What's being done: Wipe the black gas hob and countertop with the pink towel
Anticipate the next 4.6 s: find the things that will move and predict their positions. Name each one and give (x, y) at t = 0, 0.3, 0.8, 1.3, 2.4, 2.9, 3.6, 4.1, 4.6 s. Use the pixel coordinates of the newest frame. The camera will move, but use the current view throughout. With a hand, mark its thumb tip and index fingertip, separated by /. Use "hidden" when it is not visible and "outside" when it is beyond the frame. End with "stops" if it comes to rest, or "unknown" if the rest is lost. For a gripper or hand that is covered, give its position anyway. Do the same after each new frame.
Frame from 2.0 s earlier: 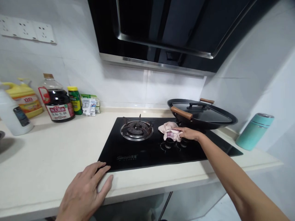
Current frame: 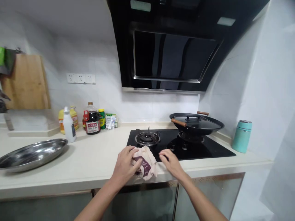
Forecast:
pink towel with purple pattern: (144, 163) (145, 162) (166, 165) (118, 177) (127, 180) (149, 179) (141, 179) (145, 180) (146, 179)
left hand: (139, 159)/(139, 151) (154, 173)/(150, 156) (181, 177)/(175, 164) (116, 192)/(122, 176) (139, 189)/(142, 169) (163, 187)/(163, 168) (164, 172)/(167, 159) (163, 173)/(163, 159) unknown
right hand: (161, 156)/(159, 156) (179, 153)/(179, 157) (182, 153)/(181, 158) (181, 156)/(181, 160) (179, 156)/(180, 160) (181, 154)/(178, 157) (148, 160)/(145, 157) (156, 157)/(153, 151) unknown

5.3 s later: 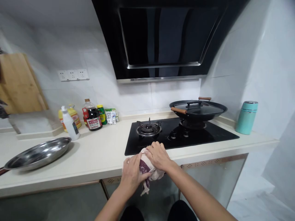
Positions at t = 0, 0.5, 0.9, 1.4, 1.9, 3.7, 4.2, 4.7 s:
pink towel with purple pattern: (149, 167) (146, 167) (151, 163) (178, 159) (148, 164) (106, 146) (122, 136) (129, 134)
left hand: (148, 170)/(145, 155) (151, 173)/(148, 156) (163, 175)/(159, 153) (191, 168)/(190, 148) (154, 177)/(154, 158) (110, 137)/(108, 136) (131, 128)/(127, 127) (136, 128)/(134, 126)
right hand: (146, 151)/(148, 152) (147, 147)/(148, 150) (169, 138)/(167, 140) (191, 139)/(192, 141) (191, 141)/(192, 142) unknown

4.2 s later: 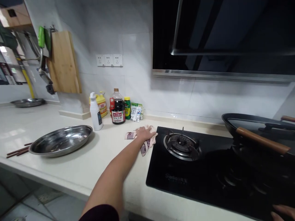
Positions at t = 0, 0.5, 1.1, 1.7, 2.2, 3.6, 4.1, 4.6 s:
pink towel with purple pattern: (144, 139) (153, 139) (147, 168) (197, 186) (190, 186) (210, 143) hidden hidden
left hand: (156, 132)/(151, 128) (162, 135)/(160, 131) (165, 157)/(165, 151) (226, 182)/(217, 169) (152, 171)/(153, 164) (137, 179)/(139, 168) (136, 178)/(138, 168) (140, 175)/(139, 166)

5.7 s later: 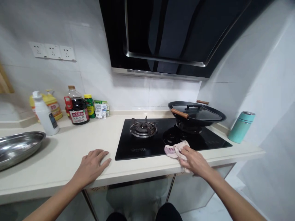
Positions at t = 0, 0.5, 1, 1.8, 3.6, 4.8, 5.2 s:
pink towel with purple pattern: (179, 153) (224, 159) (209, 148) (187, 157) (231, 146) (147, 164) (147, 166)
right hand: (181, 158)/(179, 154) (219, 146)/(220, 149) (216, 138)/(218, 135) (183, 152)/(180, 146) (243, 133)/(238, 137) (140, 166)/(147, 152) (148, 180)/(147, 162)

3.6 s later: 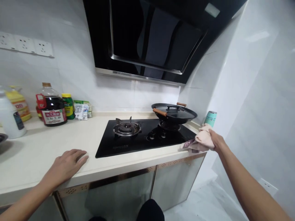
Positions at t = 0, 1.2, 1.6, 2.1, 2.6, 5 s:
pink towel with purple pattern: (201, 140) (128, 160) (128, 162) (126, 161) (153, 155) (214, 144)
left hand: (85, 156)/(85, 155) (86, 155)/(85, 156) (85, 156)/(85, 157) (120, 159)/(121, 156) (118, 155)/(117, 154) unknown
right hand: (209, 128)/(206, 132) (121, 162)/(129, 149) (129, 175)/(128, 158) (127, 176)/(124, 158) (156, 164)/(153, 154) (216, 146)/(218, 141)

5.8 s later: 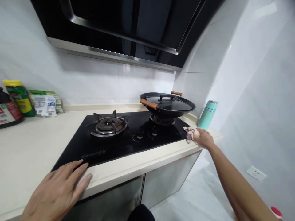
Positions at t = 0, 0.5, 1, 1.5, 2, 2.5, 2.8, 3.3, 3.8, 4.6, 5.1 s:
pink towel with purple pattern: (193, 134) (170, 134) (173, 146) (193, 138) (115, 167) (138, 157) (143, 155) (154, 156) (120, 172) (35, 202) (153, 156)
left hand: (82, 180)/(87, 170) (77, 180)/(89, 172) (80, 182)/(90, 169) (88, 177)/(89, 166) (79, 174)/(86, 163) (57, 170)/(72, 168) (111, 164)/(114, 153) (168, 170)/(164, 152) (126, 190)/(130, 166) (42, 220)/(56, 185) (162, 163)/(163, 154)
right hand: (193, 134)/(197, 128) (169, 138)/(170, 132) (175, 148)/(173, 141) (192, 137)/(195, 130) (110, 176)/(117, 162) (143, 146)/(142, 144) (152, 148)/(150, 148) (175, 141)/(172, 139) (176, 144)/(172, 139) (173, 142)/(170, 139) (174, 141)/(171, 139)

